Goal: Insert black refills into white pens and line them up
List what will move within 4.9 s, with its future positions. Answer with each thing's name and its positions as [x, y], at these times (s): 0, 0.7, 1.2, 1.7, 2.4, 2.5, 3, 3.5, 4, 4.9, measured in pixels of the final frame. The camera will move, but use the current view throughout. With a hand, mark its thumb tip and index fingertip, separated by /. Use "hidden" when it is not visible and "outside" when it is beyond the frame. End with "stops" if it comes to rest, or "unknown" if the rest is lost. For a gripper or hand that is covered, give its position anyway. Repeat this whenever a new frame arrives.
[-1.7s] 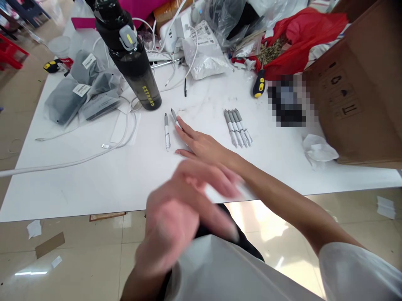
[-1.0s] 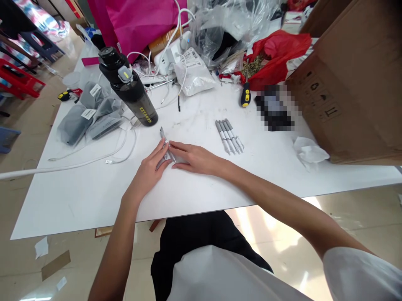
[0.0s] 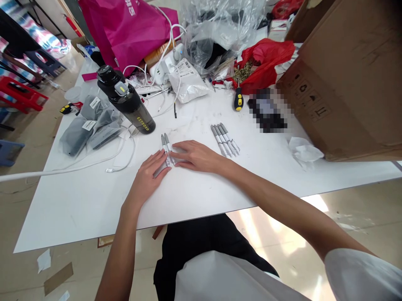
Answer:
white pen with clip: [218, 140] [218, 140] [218, 140] [218, 140] [218, 140] [218, 139] [193, 131] [187, 135] [175, 119] [189, 143]
left hand: [171, 168]/[171, 153] [172, 169]/[169, 153] [173, 169]/[171, 153] [173, 168]/[170, 151] [165, 161]/[166, 148] [169, 159]/[174, 150] [192, 130]/[178, 112] [176, 135]/[169, 131] [161, 131]/[153, 129] [175, 137]/[166, 152]
right hand: [177, 165]/[169, 156] [177, 164]/[170, 157] [177, 165]/[170, 157] [177, 163]/[169, 158] [210, 136]/[220, 137] [213, 137]/[221, 139] [193, 135]/[194, 134] [202, 122]/[203, 141] [208, 113]/[209, 132] [186, 140]/[188, 148]

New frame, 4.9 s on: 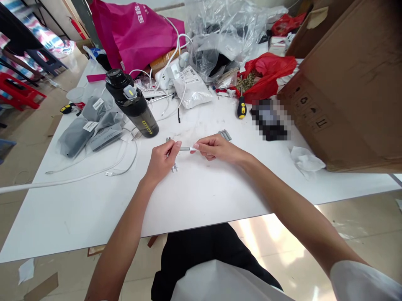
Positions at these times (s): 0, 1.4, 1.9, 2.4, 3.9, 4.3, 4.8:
white pen with clip: [195, 149] [217, 133] [193, 138] [190, 142] [192, 144] stops
left hand: [181, 142]/[171, 157] [203, 157]/[199, 149] [174, 137]/[176, 147] [172, 131]/[167, 153] [180, 137]/[173, 142] [186, 142]/[175, 149] [190, 149]/[188, 147]
right hand: [193, 146]/[194, 154] [235, 96]/[224, 124] [197, 131]/[199, 139] [193, 141]/[191, 146] [190, 148]/[192, 146] [195, 146]/[193, 146] [195, 145]/[190, 146]

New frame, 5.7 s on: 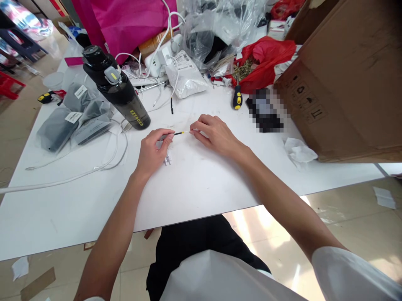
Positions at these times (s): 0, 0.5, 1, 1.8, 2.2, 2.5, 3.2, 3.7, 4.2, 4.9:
grey pen grip section: [165, 137] [167, 143] [153, 131] [164, 138] [163, 136] [168, 139] stops
black pen refill: [177, 134] [181, 137] [182, 127] [179, 134] [179, 133] [181, 137] hidden hidden hidden [179, 139]
left hand: [173, 135]/[176, 134] [178, 140]/[182, 138] [162, 129]/[164, 129] [176, 138]/[177, 136] [172, 136]/[174, 135] [178, 140]/[179, 138] [181, 142]/[180, 139] stops
right hand: [192, 132]/[191, 133] [188, 138]/[185, 139] [195, 128]/[193, 130] [191, 134]/[189, 135] [191, 133]/[189, 133] [189, 139]/[189, 136] [188, 140]/[184, 140] stops

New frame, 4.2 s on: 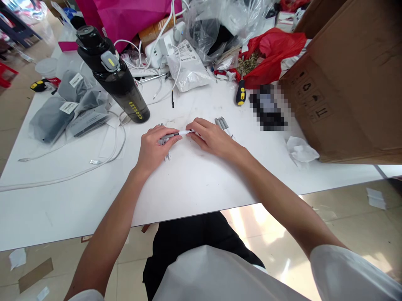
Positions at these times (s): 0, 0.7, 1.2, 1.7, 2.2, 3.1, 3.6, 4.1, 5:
white pen with clip: [187, 132] hidden hidden hidden hidden hidden [191, 137] [194, 135] [195, 133]
grey pen grip section: [170, 135] [167, 136] [161, 131] [162, 132] [168, 138] [159, 130] [156, 122] [154, 119] [154, 118]
left hand: [181, 137]/[180, 134] [180, 137]/[178, 133] [174, 131]/[171, 129] [175, 133]/[173, 131] [184, 139]/[178, 135] [172, 131]/[169, 127] [168, 126]/[165, 123] [162, 117]/[165, 121] [156, 112]/[161, 119]

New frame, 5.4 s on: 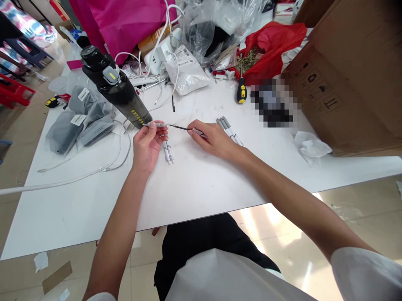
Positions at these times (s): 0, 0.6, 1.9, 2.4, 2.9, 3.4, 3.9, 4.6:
white pen with clip: [198, 132] [198, 133] [196, 133] [196, 134] [194, 132] [195, 130] [191, 137] [190, 137]
grey pen grip section: [156, 125] [156, 126] [152, 123] [155, 124] [161, 132] [160, 132] [172, 140] [172, 140]
left hand: [155, 119]/[162, 125] [157, 118]/[162, 126] [151, 117]/[159, 122] [156, 119]/[162, 125] [176, 131]/[171, 130] [174, 130]/[168, 129] [185, 139]/[182, 136] [184, 140]/[181, 137]

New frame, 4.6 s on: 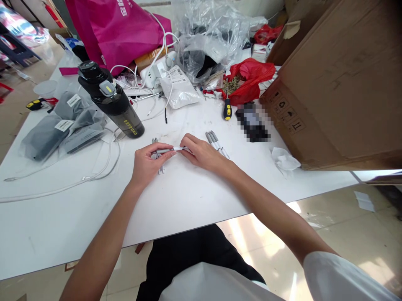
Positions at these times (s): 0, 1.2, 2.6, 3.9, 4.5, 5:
white pen with clip: [182, 149] [179, 149] [178, 149] [175, 144] [177, 138] [178, 139]
grey pen grip section: [164, 151] [163, 150] [159, 151] [159, 149] [163, 140] [164, 141]
left hand: [175, 152]/[173, 149] [176, 151]/[172, 148] [174, 151]/[169, 149] [171, 148]/[167, 144] [161, 140]/[159, 139] [162, 141]/[159, 140]
right hand: [180, 150]/[183, 151] [179, 151]/[178, 151] [179, 151]/[181, 155] [182, 144]/[184, 145] [184, 138]/[186, 140] [183, 137]/[187, 142]

